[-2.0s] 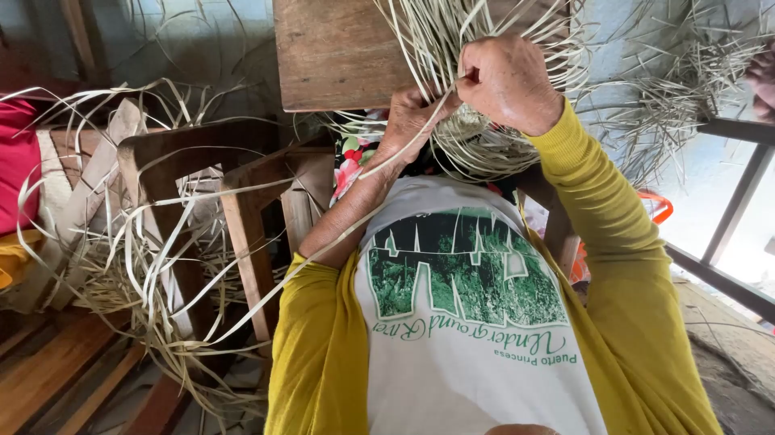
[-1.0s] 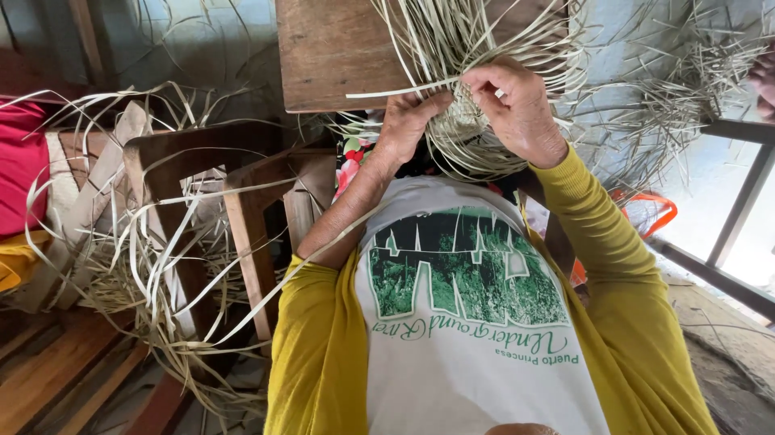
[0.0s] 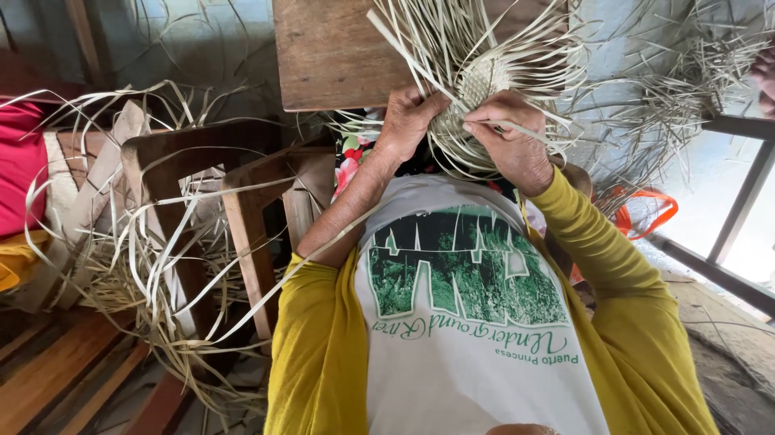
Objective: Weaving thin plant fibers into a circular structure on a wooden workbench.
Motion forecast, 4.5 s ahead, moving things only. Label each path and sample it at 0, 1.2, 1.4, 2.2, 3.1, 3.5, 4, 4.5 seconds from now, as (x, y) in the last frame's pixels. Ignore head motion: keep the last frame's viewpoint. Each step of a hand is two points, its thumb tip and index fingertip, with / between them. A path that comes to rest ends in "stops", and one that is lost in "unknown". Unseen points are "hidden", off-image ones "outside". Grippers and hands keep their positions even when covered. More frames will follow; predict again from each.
short flat pale fiber strip: (455, 100) (434, 82) (435, 81) (428, 89) (429, 93) (454, 108) (459, 109) hidden
left hand: (449, 95)/(441, 109) (451, 106)/(452, 101) (452, 105)/(456, 94) (453, 104)/(456, 94) (464, 104)/(464, 90) (448, 94)/(451, 101) (456, 104)/(454, 93) (456, 101)/(457, 95)
right hand: (459, 122)/(467, 118) (463, 78)/(466, 85) (454, 73)/(458, 79) (460, 103)/(464, 92) (453, 87)/(463, 82) (454, 123)/(461, 122) (468, 133)/(467, 136) (462, 125)/(473, 127)

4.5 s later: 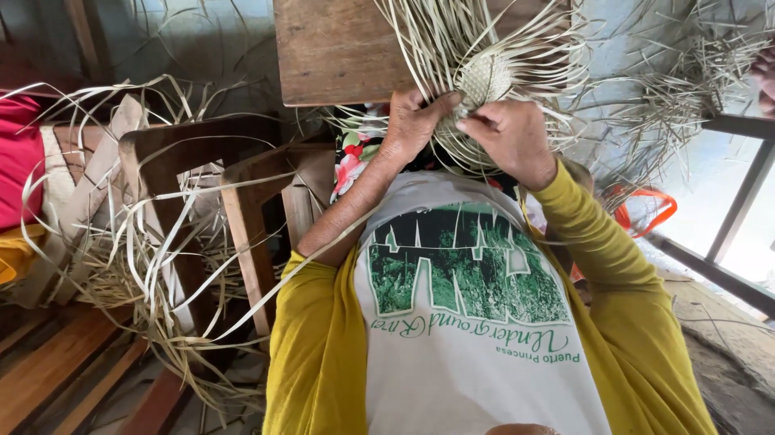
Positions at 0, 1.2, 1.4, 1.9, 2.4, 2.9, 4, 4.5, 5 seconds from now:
left hand: (456, 98)/(458, 92) (463, 108)/(461, 99) (463, 107)/(457, 91) (462, 101)/(453, 85) (462, 99)/(450, 86) (458, 102)/(456, 80) (467, 106)/(459, 94) (411, 125)/(406, 138) (428, 112)/(417, 119)
right hand: (462, 122)/(473, 124) (457, 125)/(459, 142) (483, 98)/(472, 99) (466, 99)/(458, 84) (466, 102)/(461, 84) (465, 97)/(453, 81) (474, 115)/(499, 132) (456, 123)/(462, 141) (451, 125)/(476, 154)

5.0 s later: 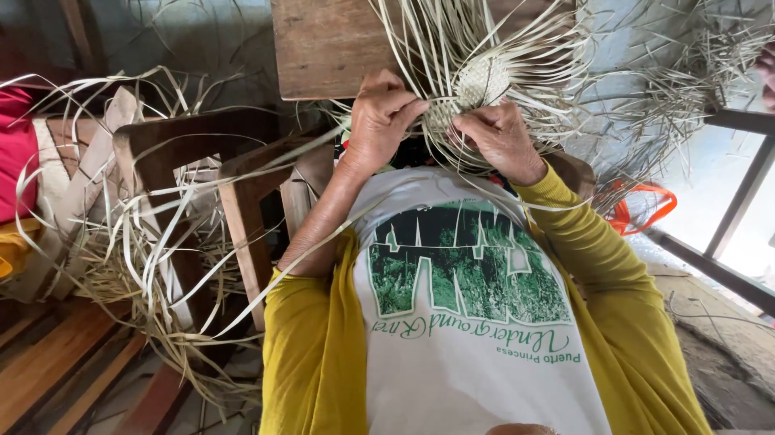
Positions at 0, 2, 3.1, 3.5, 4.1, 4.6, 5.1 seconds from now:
woven straw piece with long loose strands: (470, 94) (470, 91) (457, 106) (458, 106) (462, 103) stops
left hand: (429, 105)/(418, 112) (430, 100)/(426, 107) (432, 103)/(432, 110) (435, 101)/(430, 111) (439, 102)/(443, 106) (446, 97)/(444, 107) (443, 101)/(436, 109)
right hand: (453, 118)/(478, 148) (528, 304)/(505, 291) (428, 84)/(436, 93) (429, 81)/(437, 85) (446, 96)/(443, 91) (436, 87)/(436, 76) (445, 87)/(443, 89)

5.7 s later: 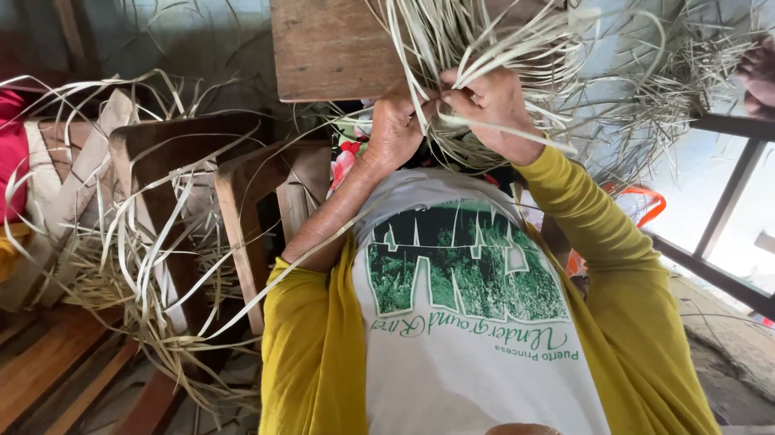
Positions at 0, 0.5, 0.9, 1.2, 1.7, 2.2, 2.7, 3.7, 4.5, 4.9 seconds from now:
woven straw piece with long loose strands: (463, 104) (463, 103) (463, 106) (463, 106) (463, 112) (461, 105) (460, 106) (453, 116) (444, 102) (442, 108)
left hand: (440, 97)/(441, 103) (445, 105)/(423, 115) (446, 104)/(450, 92) (442, 102)/(438, 112) (447, 111)/(453, 99) (456, 111)/(458, 108) (451, 104)/(436, 113) (444, 122)/(448, 112) (426, 103)/(425, 99) (423, 113)/(418, 110)
right hand: (447, 84)/(444, 89) (451, 94)/(456, 89) (444, 87)/(447, 83) (454, 103)/(455, 100) (453, 84)/(457, 91) (449, 120)/(457, 110) (459, 115)/(464, 116) (432, 85)/(437, 81) (461, 100)/(487, 69) (470, 100)/(481, 78)

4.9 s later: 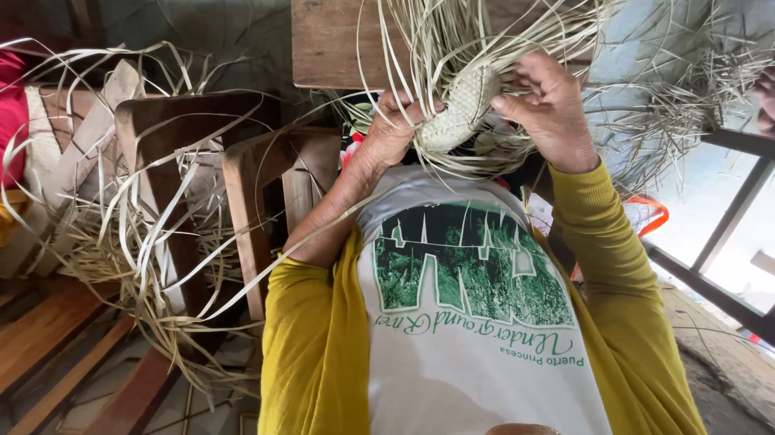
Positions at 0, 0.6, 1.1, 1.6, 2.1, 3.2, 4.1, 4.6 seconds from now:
woven straw piece with long loose strands: (463, 104) (466, 96) (471, 80) (477, 76) (476, 76) (479, 88) stops
left hand: (441, 107)/(437, 104) (441, 96)/(440, 113) (441, 76)/(428, 94) (444, 75)/(422, 98) (449, 80)/(448, 84) (454, 88)/(448, 86) (463, 90)/(457, 105) (464, 102)/(463, 103)
right hand: (493, 98)/(506, 75) (447, 133)/(457, 105) (531, 103)/(524, 97) (581, 112)/(579, 104) (464, 107)/(467, 107) (455, 80)/(457, 78) (478, 66)/(471, 69) (460, 65)/(464, 76)

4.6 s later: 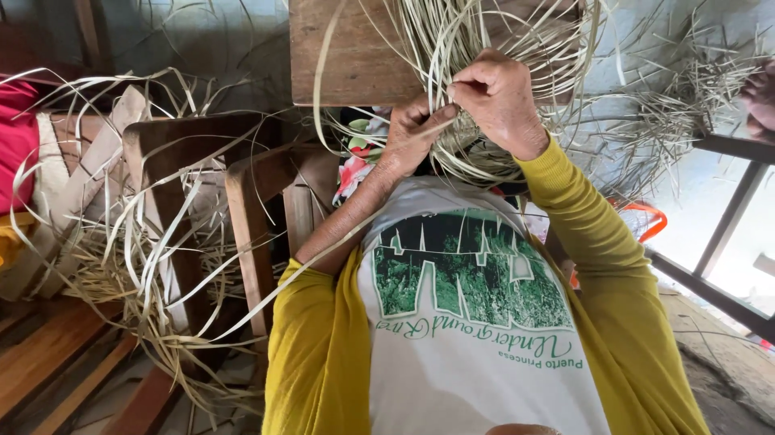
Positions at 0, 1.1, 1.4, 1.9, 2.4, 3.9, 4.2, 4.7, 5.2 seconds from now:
left hand: (455, 115)/(455, 117) (445, 112)/(456, 107) (446, 112)/(454, 114) (439, 109)/(439, 121) (426, 101)/(409, 95) (428, 108)/(425, 106) (445, 111)/(430, 108) (464, 117)/(467, 107) (465, 113)/(467, 101)
right hand: (450, 82)/(454, 91) (448, 83)/(455, 93) (447, 98)/(457, 101) (550, 85)/(554, 74) (468, 125)/(466, 143) (462, 122)/(460, 104) (473, 93)/(469, 100) (453, 99)/(462, 98) (454, 106)/(470, 105)

